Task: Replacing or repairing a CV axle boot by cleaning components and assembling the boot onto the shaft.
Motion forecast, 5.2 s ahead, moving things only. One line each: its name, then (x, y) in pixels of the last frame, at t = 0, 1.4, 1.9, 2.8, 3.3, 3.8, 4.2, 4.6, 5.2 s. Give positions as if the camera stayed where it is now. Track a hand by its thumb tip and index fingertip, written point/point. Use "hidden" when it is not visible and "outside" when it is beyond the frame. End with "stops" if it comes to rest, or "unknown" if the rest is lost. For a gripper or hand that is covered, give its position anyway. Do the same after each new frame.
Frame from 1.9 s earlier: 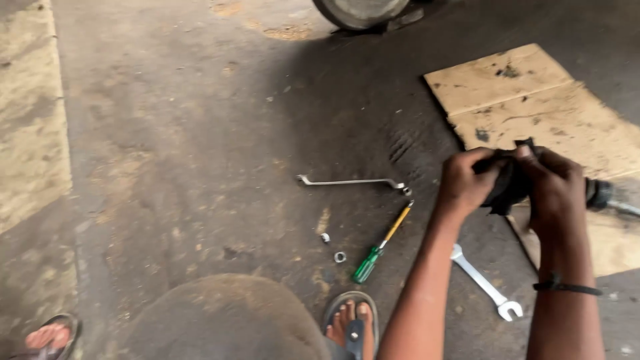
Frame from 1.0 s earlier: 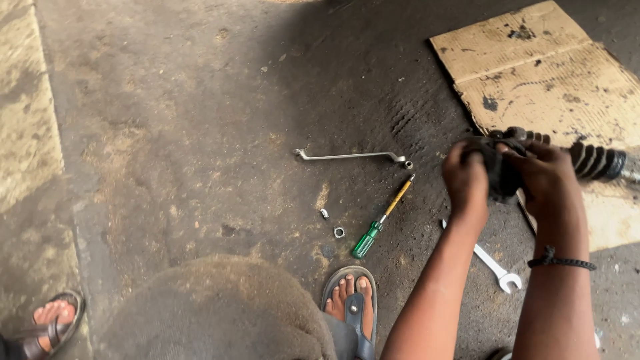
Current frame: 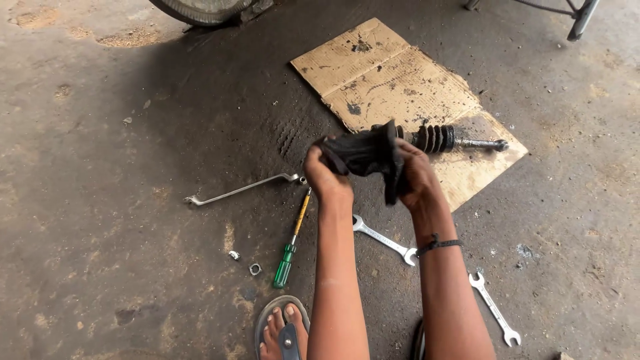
black cleaning rag: (368, 155) (396, 133) (419, 138) (396, 184) (404, 177) (388, 168) (390, 164) (405, 192) (356, 64)
small square metal block: hidden hidden (420, 132) (396, 141) (396, 143) (386, 134) hidden hidden hidden
left hand: (323, 145)/(332, 137) (396, 138)/(385, 139) (427, 159)/(422, 165) (394, 150)/(399, 126) (396, 151)/(392, 132) (385, 146)/(381, 125) (393, 131)/(385, 126) (408, 147)/(397, 128) (344, 48)/(358, 47)
right hand: (387, 147)/(382, 146) (401, 136)/(396, 130) (426, 146)/(419, 144) (407, 142)/(408, 142) (411, 141)/(409, 134) (402, 131)/(396, 138) (404, 123)/(387, 130) (414, 136)/(410, 141) (367, 39)/(368, 40)

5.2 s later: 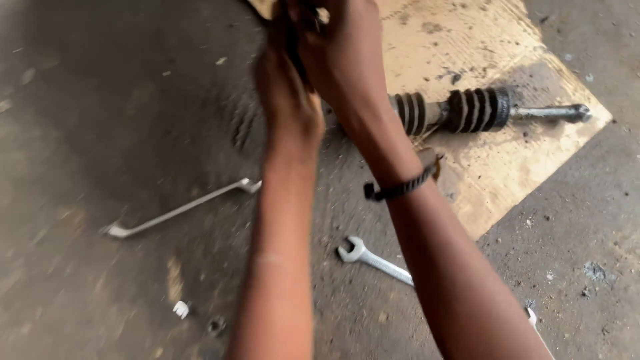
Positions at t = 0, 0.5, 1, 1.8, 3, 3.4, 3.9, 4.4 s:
black cleaning rag: (295, 45) (274, 38) (260, 32) (270, 28) (254, 31) (252, 26) outside outside
left hand: (267, 21)/(293, 13) outside/(251, 15) (248, 5)/(241, 17) (253, 2)/(250, 13) (244, 6)/(237, 17) outside/(229, 6) outside outside
right hand: outside outside outside outside outside outside outside (154, 193)/(162, 180)

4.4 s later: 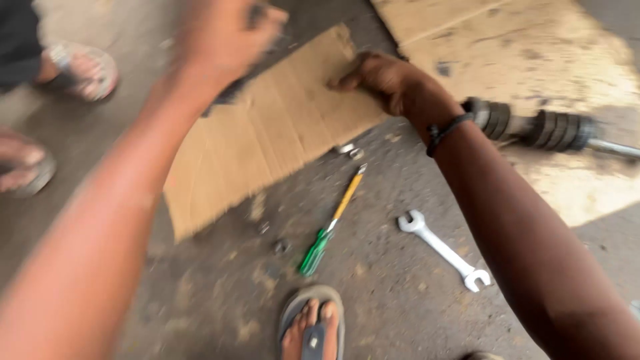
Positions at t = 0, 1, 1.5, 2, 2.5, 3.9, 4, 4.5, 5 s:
black cleaning rag: (235, 85) (145, 266) (171, 284) (157, 313) (171, 284) (372, 204) (351, 202) (324, 195) (327, 207)
small clean cardboard strip: (275, 130) (188, 265) stops
small square metal block: (281, 247) hidden hidden (231, 191) hidden (196, 241) stops
small square metal block: hidden (134, 257) hidden hidden hidden (359, 198) (325, 201) (230, 211) (221, 222)
left hand: (281, 7)/outside (141, 243)/(126, 257) (159, 264)/(153, 271) (174, 288)/(154, 294) (182, 265)/(167, 268) (362, 193)/(364, 187) (350, 192)/(347, 185) (242, 205)/(239, 196) (315, 197)/(309, 172)
right hand: (340, 79)/(339, 78) (257, 237)/(239, 232) (278, 262)/(263, 250) (241, 191)/(237, 181) (283, 209)/(275, 194) (371, 193)/(364, 195) (368, 187)/(353, 197) (325, 175)/(331, 185) (334, 168)/(326, 184)

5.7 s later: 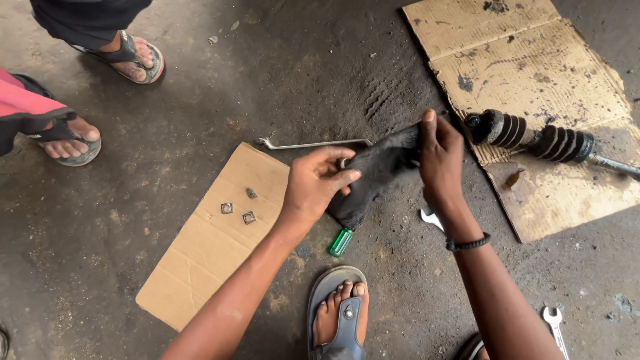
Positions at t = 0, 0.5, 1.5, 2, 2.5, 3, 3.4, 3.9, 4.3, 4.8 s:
black cleaning rag: (378, 172) (398, 175) (391, 187) (393, 187) (405, 184) (401, 165) (394, 171) (350, 193) (338, 196) (365, 179)
small square metal block: (343, 163) (380, 150) (401, 148) (403, 157) (400, 157) hidden hidden hidden hidden (202, 239)
left hand: (355, 174)/(351, 158) (371, 149)/(378, 140) (399, 154)/(390, 141) (392, 164)/(391, 149) (392, 163)/(396, 141) (393, 171)/(396, 137) (383, 171)/(388, 152) (334, 206)/(324, 196) (240, 223)/(234, 218) (211, 234)/(196, 230)
right hand: (426, 111)/(412, 137) (427, 123)/(400, 141) (409, 147)/(406, 140) (409, 156)/(406, 140) (424, 170)/(414, 166) (411, 170)/(403, 158) (402, 171)/(394, 170) (349, 195)/(344, 192) (352, 185)/(347, 184) (381, 152)/(374, 160)

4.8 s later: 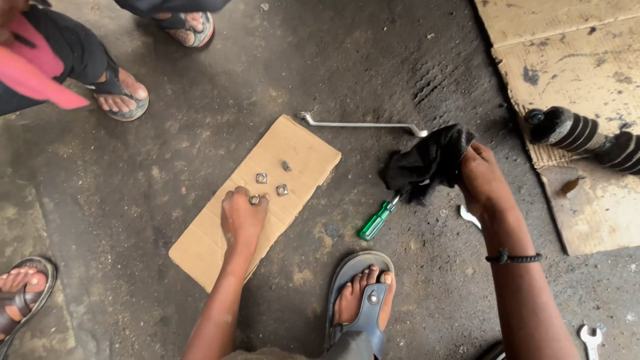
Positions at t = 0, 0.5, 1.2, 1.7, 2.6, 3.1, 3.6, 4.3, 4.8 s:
black cleaning rag: (428, 165) (413, 166) (408, 171) (406, 171) (415, 173) (377, 166) (456, 197) outside outside
small square metal block: (261, 178) (261, 178) (261, 178) (261, 170) (271, 157) (274, 170) (274, 170) (274, 170) hidden
left hand: (262, 197)/(247, 191) (262, 202)/(266, 187) (284, 194)/(273, 190) (256, 175)/(258, 167) (278, 156)/(282, 147) (364, 148)/(377, 151) (481, 203)/(493, 216) outside outside
right hand: (452, 139)/(442, 147) (437, 153)/(426, 149) (423, 156)/(414, 158) (421, 156)/(412, 159) (435, 156)/(424, 158) (368, 199)/(372, 187) outside outside outside

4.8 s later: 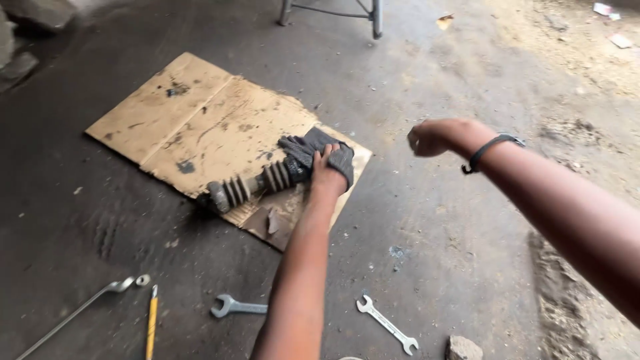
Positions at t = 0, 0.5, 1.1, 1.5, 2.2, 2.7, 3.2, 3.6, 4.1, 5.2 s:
black cleaning rag: (320, 155) (378, 159) (301, 65) (287, 101) (300, 111) (286, 122) (315, 120) (293, 128) (318, 157) (296, 155)
CV axle shaft with rubber boots: (272, 179) (298, 177) (295, 172) (291, 177) (293, 124) (279, 147) (304, 133) (287, 189) (286, 200) (269, 220)
left hand: (341, 167)/(341, 145) (376, 146)/(385, 126) (321, 48)/(318, 31) (275, 83)/(276, 69) (289, 96)/(281, 78) (282, 100)/(289, 100) (308, 122)/(296, 109) (276, 99)/(288, 108) (305, 154)/(284, 126) (260, 132)/(287, 117)
right hand: (419, 142)/(420, 142) (426, 142)/(421, 139) (331, 55)/(316, 47) (323, 94)/(313, 88) (330, 82)/(314, 85) (312, 111)/(294, 98) (322, 77)/(318, 102) (316, 127)/(298, 105) (300, 101)/(301, 113) (323, 108)/(311, 109)

